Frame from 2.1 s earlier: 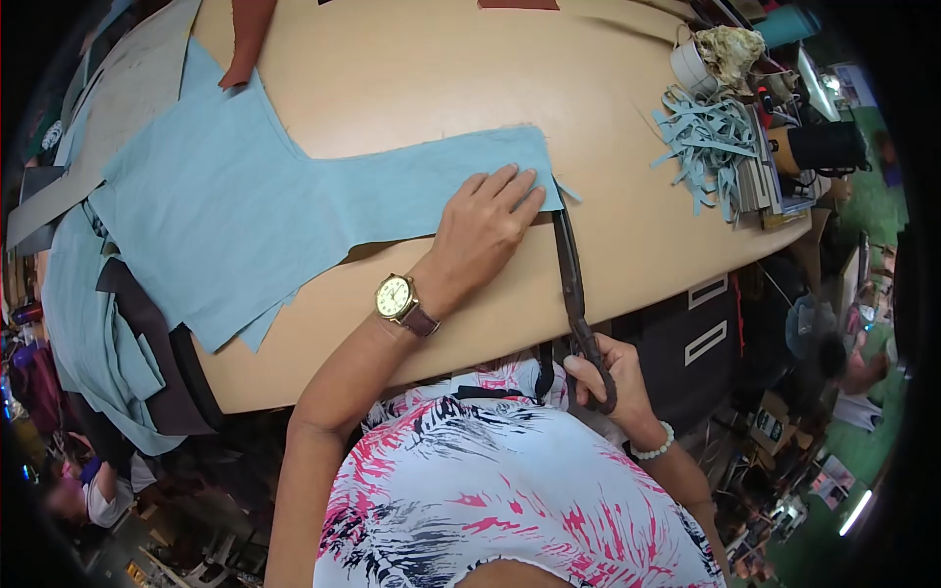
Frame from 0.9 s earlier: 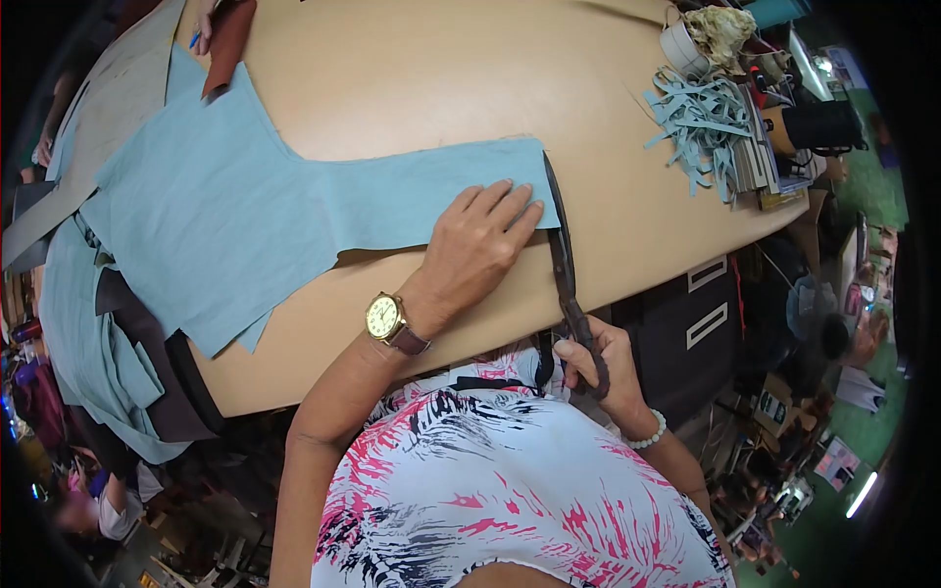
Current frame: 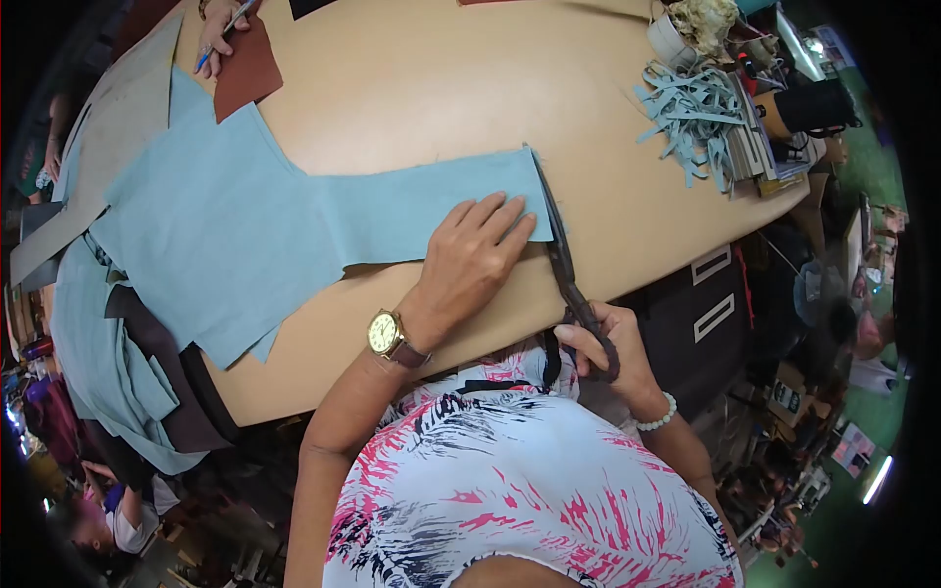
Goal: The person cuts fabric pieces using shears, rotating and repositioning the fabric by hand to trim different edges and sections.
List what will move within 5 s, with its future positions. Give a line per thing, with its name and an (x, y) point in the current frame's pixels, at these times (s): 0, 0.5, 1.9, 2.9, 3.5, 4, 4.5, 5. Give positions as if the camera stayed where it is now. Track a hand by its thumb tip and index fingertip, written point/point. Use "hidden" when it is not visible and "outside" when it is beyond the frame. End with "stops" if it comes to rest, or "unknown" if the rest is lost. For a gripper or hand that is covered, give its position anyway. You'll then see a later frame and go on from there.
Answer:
large black shears: (569, 290) (560, 86) (542, 94) stops
light blue fabric piece: (253, 228) (226, 240) (232, 232) (215, 275) (322, 254) (317, 225) (286, 222) (236, 214)
left hand: (510, 240)/(526, 216) (460, 247)/(462, 222) (178, 233)/(142, 237) (128, 317)/(107, 293) (183, 298)/(174, 262) (224, 290)/(218, 250) (195, 236)/(180, 192) (137, 215)/(139, 170)
right hand: (557, 329)/(573, 337) (567, 146)/(588, 130) (288, 110)/(299, 75) (295, 134)/(303, 48) (545, 203)/(622, 29) (381, 283)/(390, 186) (438, 342)/(459, 317) (458, 257)/(449, 237)

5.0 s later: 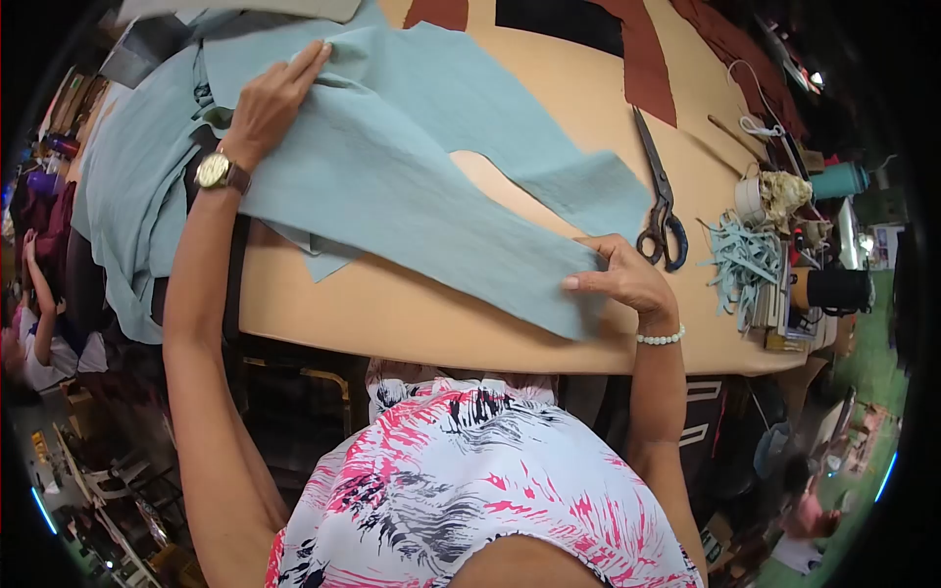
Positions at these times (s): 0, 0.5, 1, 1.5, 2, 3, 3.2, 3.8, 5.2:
large black shears: (662, 200) (662, 200) (662, 209) (570, 309) (581, 330) (568, 320) (568, 320) (569, 324) (563, 318)
light blue fabric piece: (404, 140) (388, 139) (377, 129) (379, 150) (376, 165) (387, 179) (388, 181) (393, 182) (390, 190)
left hand: (288, 77)/(324, 42) (431, 188)/(370, 140) (368, 167)/(355, 101) (493, 290)/(495, 251) (497, 283)/(507, 256) (498, 291)/(506, 267) stops
right hand: (563, 280)/(555, 263) (596, 222)/(609, 203) (656, 250)/(667, 250) (584, 373)/(603, 362) (604, 402)/(611, 386) (588, 392)/(608, 374) (586, 391)/(608, 374) (585, 392)/(612, 380) (583, 387)/(606, 367)

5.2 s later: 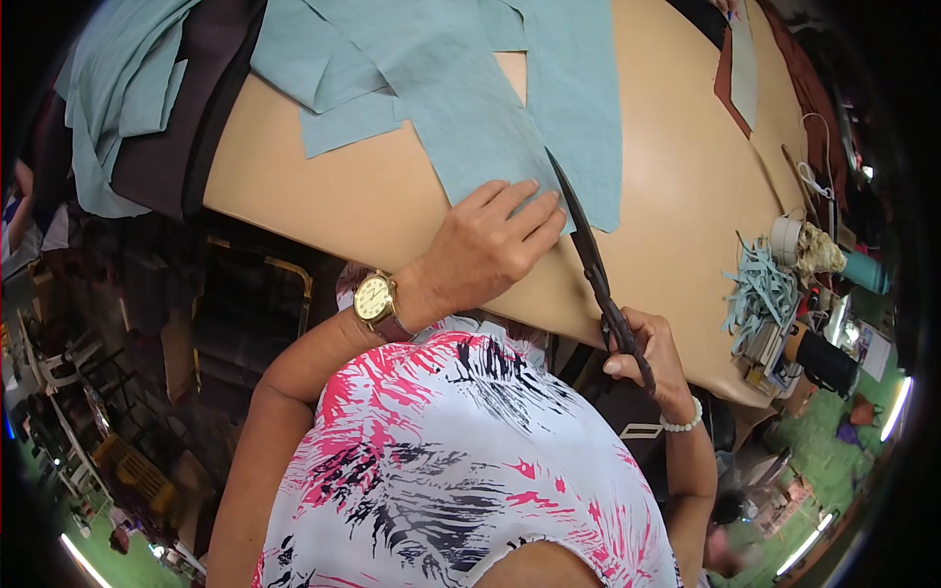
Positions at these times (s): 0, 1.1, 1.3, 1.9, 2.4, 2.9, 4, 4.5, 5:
large black shears: (598, 282) (594, 277) (594, 277) (589, 267) (589, 270) (584, 261) (569, 243) (554, 260) (561, 254)
light blue fabric piece: (444, 66) (446, 65) (446, 65) (439, 66) (439, 71) (428, 72) (433, 19) outside (419, 3)
right hand: (596, 367)/(620, 350) (585, 354)/(615, 348) (588, 360)/(613, 348) (580, 342)/(604, 330) (576, 338)/(606, 334) (578, 339)/(593, 318) (569, 313)/(598, 312) (560, 306)/(563, 318) (587, 305)/(580, 323)

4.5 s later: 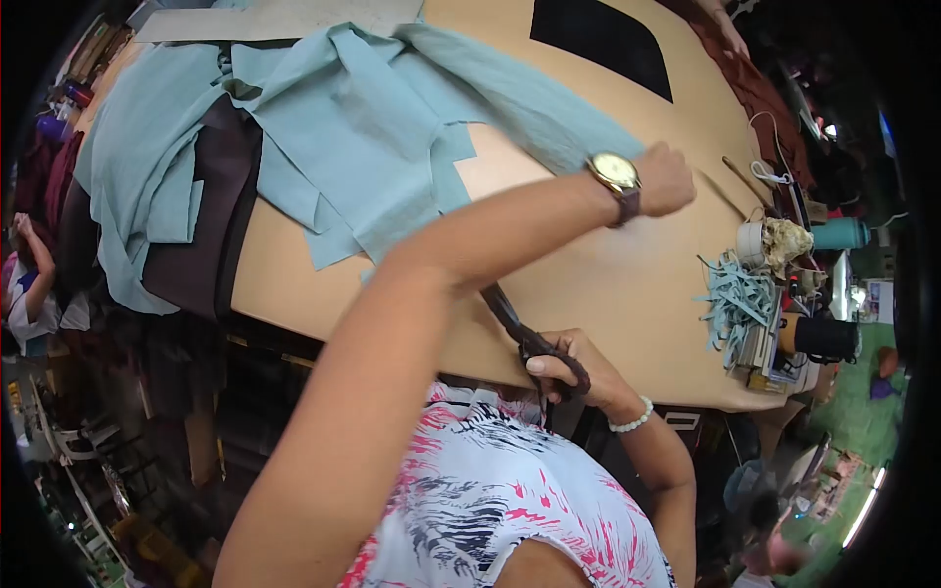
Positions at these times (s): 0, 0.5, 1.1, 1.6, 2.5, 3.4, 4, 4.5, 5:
large black shears: (516, 326) (523, 320) (527, 346) (505, 329) (504, 333) (510, 341) (511, 347) (501, 333) (504, 343)
light blue fabric piece: (375, 125) (379, 143) (375, 194) (364, 206) (362, 216) (367, 223) (367, 223) (363, 232) (364, 230)
left hand: (667, 194)/(663, 196) (461, 250)/(438, 209) (458, 312)/(460, 297) (447, 328)/(453, 305) (446, 338)/(449, 320) (447, 339)/(452, 322) (447, 341)/(452, 323) (451, 347)/(455, 334) (454, 356)/(458, 342)
right hand: (525, 362)/(535, 372) (547, 356)/(551, 373) (544, 419)/(557, 402) (520, 402)/(532, 381) (519, 405)/(537, 383) (518, 402)/(537, 391) (518, 407)/(531, 395) (511, 402)/(521, 381) (504, 398)/(513, 384)

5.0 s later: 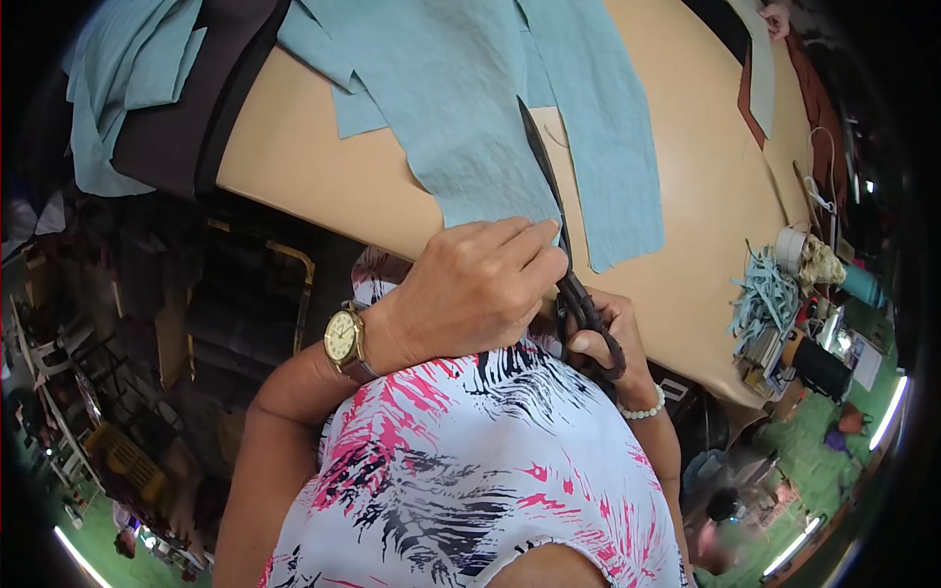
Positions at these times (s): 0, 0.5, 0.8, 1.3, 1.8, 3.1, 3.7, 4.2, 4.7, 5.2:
large black shears: (569, 275) (567, 290) (562, 299) (575, 333) (548, 268) (569, 254) (613, 265) (611, 308) (580, 331) (599, 345)
light blue fabric piece: (451, 85) (458, 90) (463, 63) (473, 18) outside (547, 1) (511, 90) (535, 58) (474, 69) (485, 122)
right hand: (562, 342)/(566, 324) (551, 342)/(558, 333) (545, 344)/(553, 337) (531, 332)/(550, 343) (539, 324)/(537, 339) (567, 326)/(561, 339) (612, 341)/(605, 349) (618, 372)/(613, 373) (581, 396)/(591, 399) (614, 421)/(605, 410)

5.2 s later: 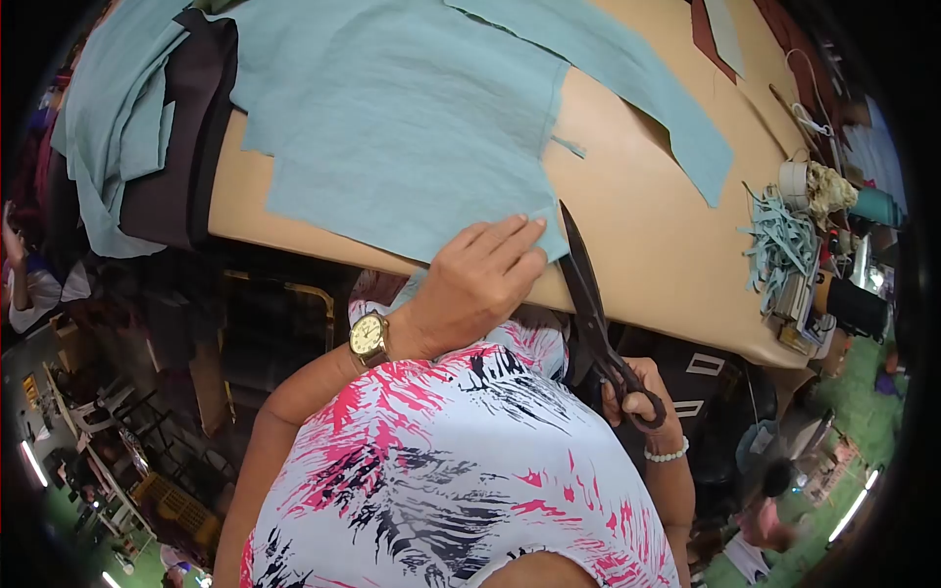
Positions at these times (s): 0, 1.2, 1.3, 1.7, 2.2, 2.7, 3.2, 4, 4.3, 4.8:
large black shears: (593, 323) (598, 293) (598, 293) (597, 297) (593, 302) (584, 311) (578, 316) (596, 349) (592, 350) (589, 356)
light blue fabric piece: (419, 125) (430, 142) (430, 142) (429, 144) (429, 146) (431, 147) (432, 143) (468, 134) (474, 138) (482, 141)
left hand: (525, 266)/(530, 254) (546, 280)/(545, 273) (546, 280)/(545, 273) (544, 282)/(547, 275) (544, 283)/(543, 276) (541, 286)/(543, 279) (533, 288)/(536, 266) (571, 302)/(575, 288) (573, 303)/(578, 288) (581, 304)/(583, 293)
right hand: (618, 403)/(614, 394) (632, 366)/(622, 360) (630, 367)/(622, 360) (622, 371)/(621, 365) (610, 372)/(614, 369) (598, 375)/(601, 374) (585, 378)/(590, 381) (588, 380)/(590, 389) (584, 381)/(585, 391) (574, 384)/(579, 393)

